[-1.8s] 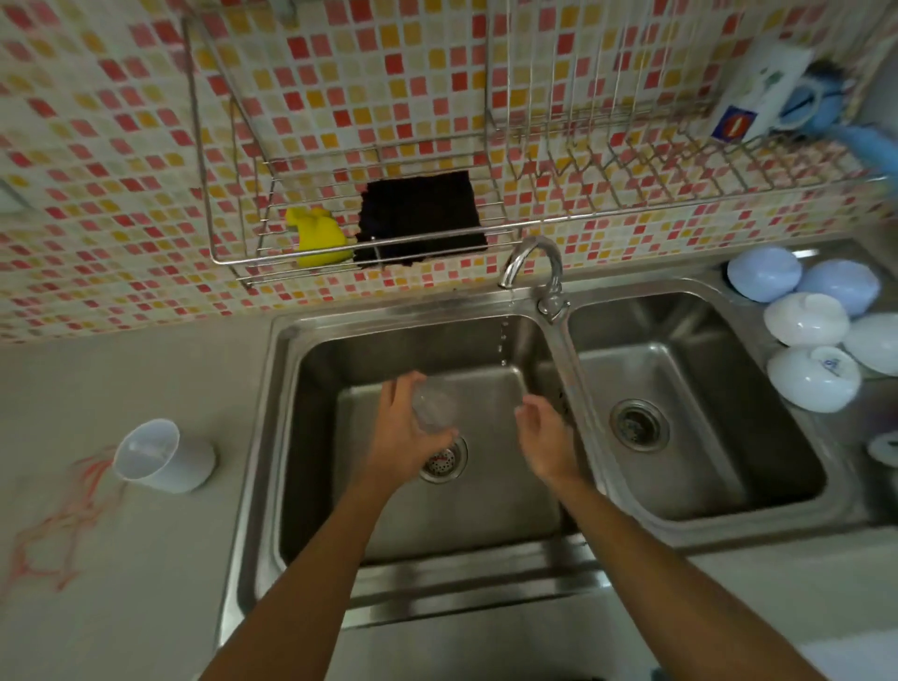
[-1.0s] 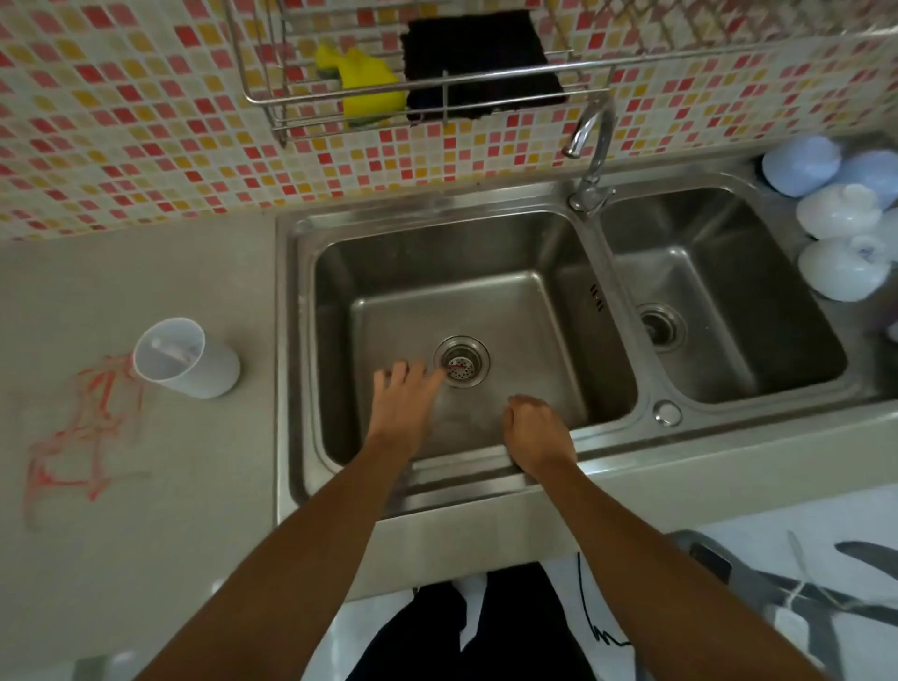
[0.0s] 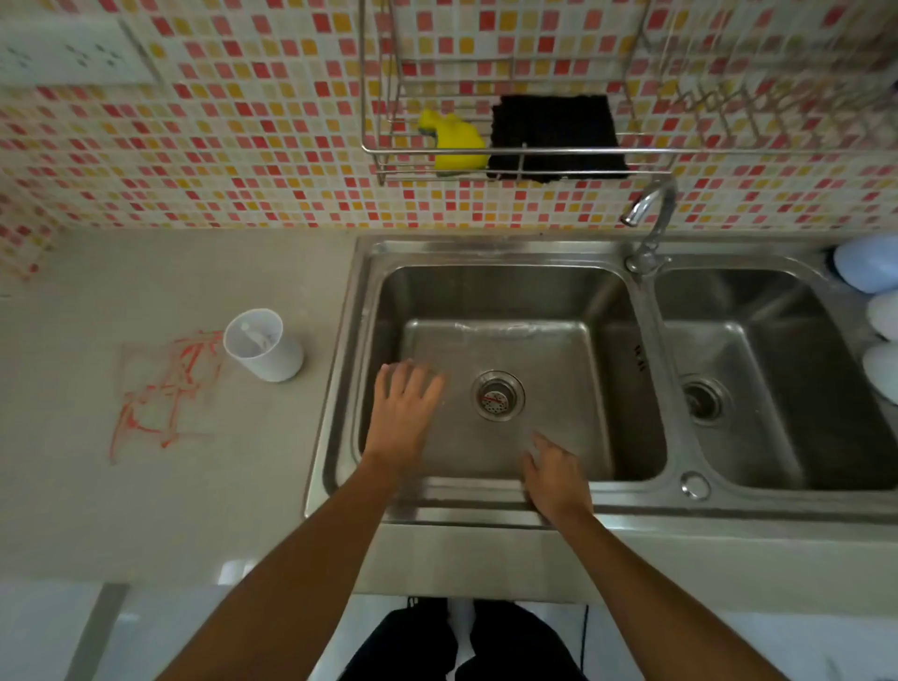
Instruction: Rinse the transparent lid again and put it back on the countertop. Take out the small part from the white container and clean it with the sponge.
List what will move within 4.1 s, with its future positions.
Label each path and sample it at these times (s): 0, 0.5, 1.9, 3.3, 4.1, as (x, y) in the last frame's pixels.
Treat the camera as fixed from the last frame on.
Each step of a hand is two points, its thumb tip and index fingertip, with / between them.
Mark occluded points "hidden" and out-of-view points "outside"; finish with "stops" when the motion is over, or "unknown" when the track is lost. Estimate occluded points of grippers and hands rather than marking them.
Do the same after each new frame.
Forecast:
transparent plastic lid: (360, 394) (272, 398) (232, 414) stops
small white stick part: (255, 336) (255, 336) (249, 338) (342, 301) (472, 276)
left hand: (415, 440)/(433, 380) (315, 406)/(252, 370) (238, 328)/(246, 325) (324, 294)/(333, 286) (453, 283)/(456, 267)
right hand: (526, 455)/(528, 447) (413, 400)/(434, 362) (231, 367)/(259, 310) (381, 377)/(420, 319) (507, 97)/(496, 67)

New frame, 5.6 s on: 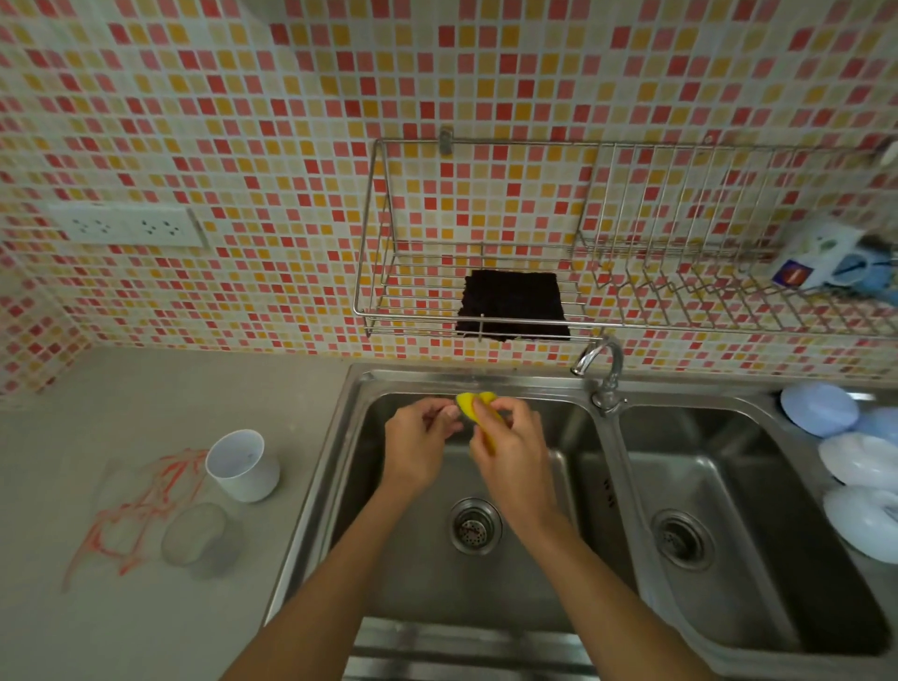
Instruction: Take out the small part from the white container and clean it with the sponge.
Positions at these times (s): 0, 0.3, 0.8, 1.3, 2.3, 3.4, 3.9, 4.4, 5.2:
small white stick part: hidden (469, 411) (475, 403) (474, 401) (473, 398) (476, 396) (494, 407) (547, 407) (572, 404)
yellow and green sponge: (476, 407) (491, 404) (492, 389) (482, 402) (488, 392) (502, 390) (515, 400) (617, 409) (603, 412)
left hand: (453, 406)/(457, 407) (460, 410)/(462, 407) (468, 401)/(477, 413) (464, 405)/(469, 399) (461, 393)/(453, 382) (468, 399)/(464, 385) (483, 409)/(483, 396) (544, 408)/(545, 396) (573, 400)/(572, 388)
right hand: (480, 436)/(471, 396) (487, 429)/(487, 392) (505, 407)/(497, 381) (480, 423)/(477, 389) (495, 407)/(494, 383) (497, 408)/(497, 373) (516, 417)/(516, 385) (620, 413)/(621, 408) (610, 410)/(615, 388)

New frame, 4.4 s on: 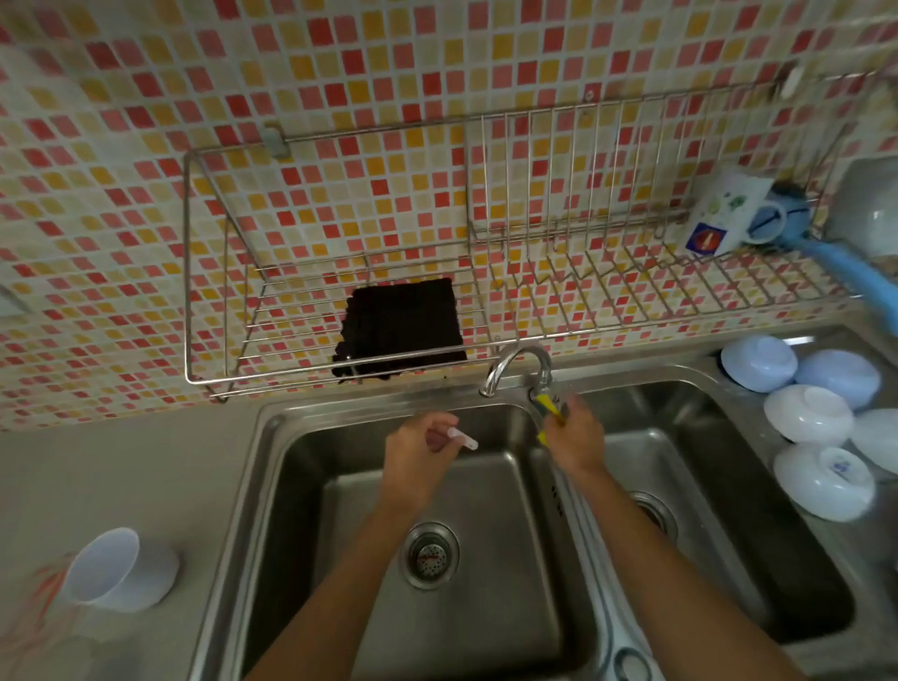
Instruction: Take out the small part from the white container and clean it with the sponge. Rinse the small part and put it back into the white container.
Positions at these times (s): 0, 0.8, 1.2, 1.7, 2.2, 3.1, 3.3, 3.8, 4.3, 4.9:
small white stick part: (460, 438) (489, 427) (490, 419) (489, 427) (453, 447) (414, 485) (419, 478) (423, 494) (400, 540) (272, 522)
yellow and green sponge: (549, 413) (536, 417) (537, 418) (543, 457) (506, 471) (494, 435) (523, 412) (503, 460) (503, 522) (310, 362)
left hand: (457, 440)/(456, 425) (491, 421)/(488, 409) (493, 411)/(487, 403) (484, 420)/(485, 407) (444, 442)/(445, 430) (401, 482)/(398, 474) (405, 476)/(400, 467) (415, 489)/(409, 482) (397, 542)/(396, 537) (250, 523)/(248, 512)
right hand: (550, 419)/(552, 412) (540, 417)/(544, 389) (541, 418)/(543, 390) (545, 445)/(551, 422) (495, 446)/(490, 435) (496, 410)/(488, 441) (525, 396)/(515, 409) (509, 432)/(504, 450) (499, 530)/(501, 528) (291, 361)/(305, 337)

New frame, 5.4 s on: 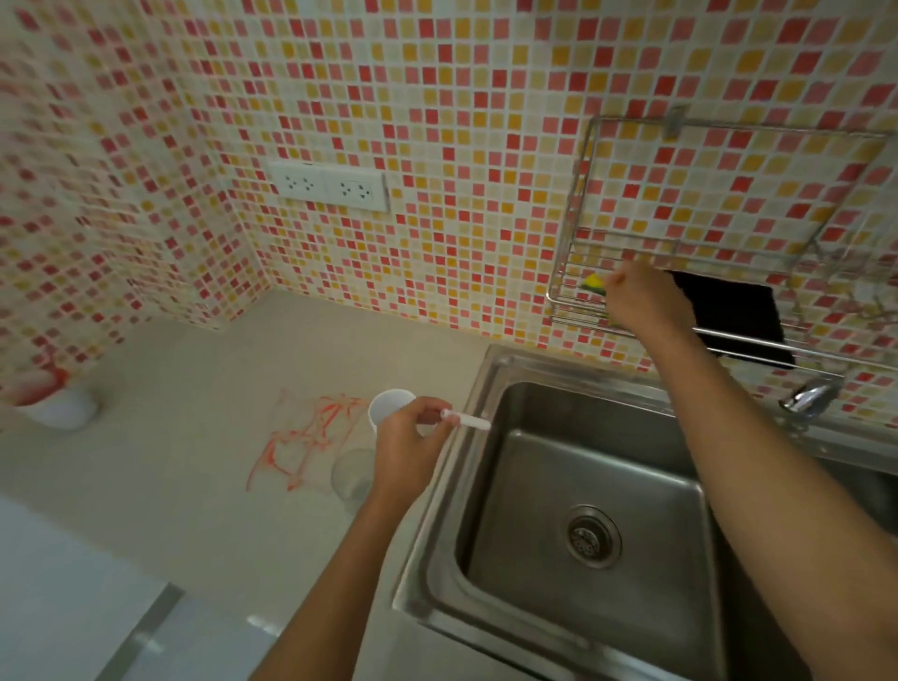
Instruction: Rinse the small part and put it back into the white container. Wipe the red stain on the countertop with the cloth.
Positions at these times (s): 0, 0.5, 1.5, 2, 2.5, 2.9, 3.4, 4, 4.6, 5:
transparent plastic lid: (356, 477) (356, 477) (356, 479) (362, 459) (343, 480) hidden hidden hidden hidden hidden
white container: (390, 411) (390, 411) (400, 440) (354, 443) (288, 444) (275, 434) (255, 447) outside stops
small white stick part: (467, 420) (379, 405) hidden hidden hidden hidden hidden hidden hidden hidden
yellow and green sponge: (596, 284) (621, 299) stops
left hand: (452, 414)/(451, 412) (377, 398)/(376, 396) (332, 501)/(341, 445) (368, 492)/(358, 439) (369, 495)/(358, 433) (366, 487)/(358, 436) (364, 493)/(359, 439) (162, 458)/(162, 436) (212, 414)/(206, 386) (290, 400)/(277, 349)
right hand: (621, 277)/(617, 297) (447, 411)/(450, 366) (412, 483)/(424, 425) (392, 485)/(399, 413) (339, 481)/(334, 420) (326, 469)/(360, 425) (320, 475)/(368, 422) (275, 415)/(287, 390) (297, 412)/(324, 378) (339, 411)/(388, 372)

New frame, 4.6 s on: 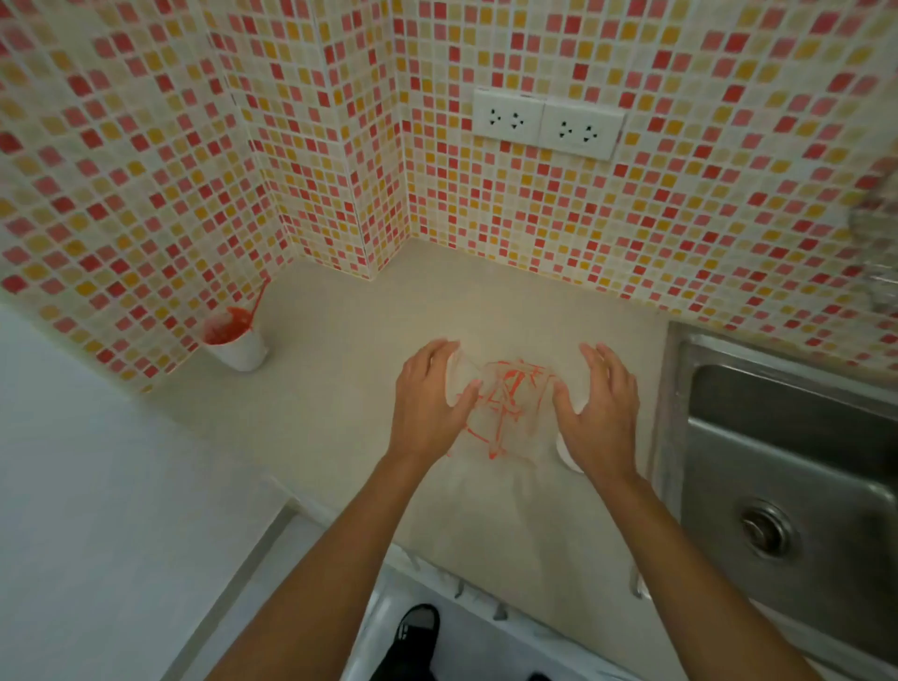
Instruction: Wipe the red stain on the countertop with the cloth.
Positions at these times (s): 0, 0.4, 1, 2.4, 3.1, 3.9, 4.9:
white container: (567, 451) (567, 451) (567, 451) (704, 419) (611, 368) (460, 265) (430, 275)
black cloth: outside outside outside outside (605, 510) (473, 409) (499, 435)
left hand: (476, 377)/(456, 345) (583, 372)/(540, 311) outside/(887, 262) (658, 437)/(618, 350) (611, 433)/(593, 372) (477, 295)/(441, 248) (454, 299)/(414, 261)
right hand: (560, 383)/(583, 348) (617, 387)/(668, 348) outside outside (583, 512)/(591, 479) (442, 417)/(446, 391) (467, 444)/(477, 412)

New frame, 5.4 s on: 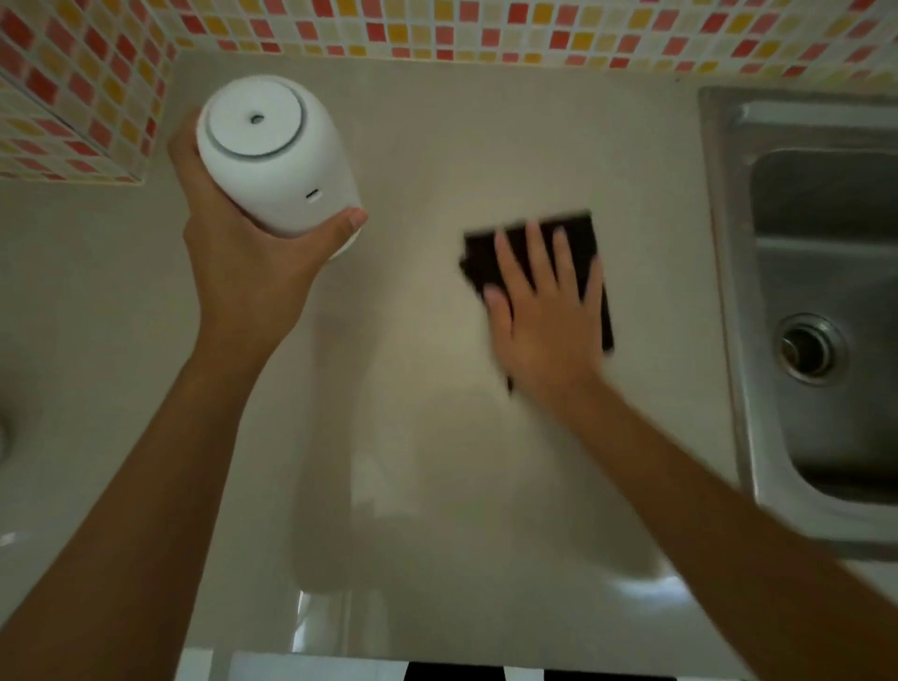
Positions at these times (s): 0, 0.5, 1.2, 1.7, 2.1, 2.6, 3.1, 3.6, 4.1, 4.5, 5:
white container: (278, 161) (191, 116) (226, 151) (185, 140) (167, 142) (294, 147) (366, 151) (470, 217) (501, 234) (529, 261) (520, 280)
black cloth: (540, 281) (424, 175) (577, 148) (540, 155) (414, 238) (457, 431) (562, 440) (700, 258) (705, 312) (720, 423) (799, 402)
left hand: (360, 206)/(221, 119) (284, 155)/(127, 71) (312, 195)/(170, 99) (284, 183)/(110, 81) (266, 186)/(99, 87) (377, 180)/(244, 96) (445, 200)/(324, 108) (538, 273)/(434, 165) (560, 289)/(472, 179) (583, 317)/(503, 215) (518, 369)/(457, 312)
right hand: (498, 290)/(511, 239) (381, 185)/(382, 144) (540, 137)/(556, 99) (502, 146)/(516, 108) (369, 257)/(364, 212) (410, 476)/(397, 417) (514, 470)/(511, 407) (666, 264)/(689, 219) (677, 328)/(691, 284) (697, 447)/(708, 394) (826, 395)/(830, 355)

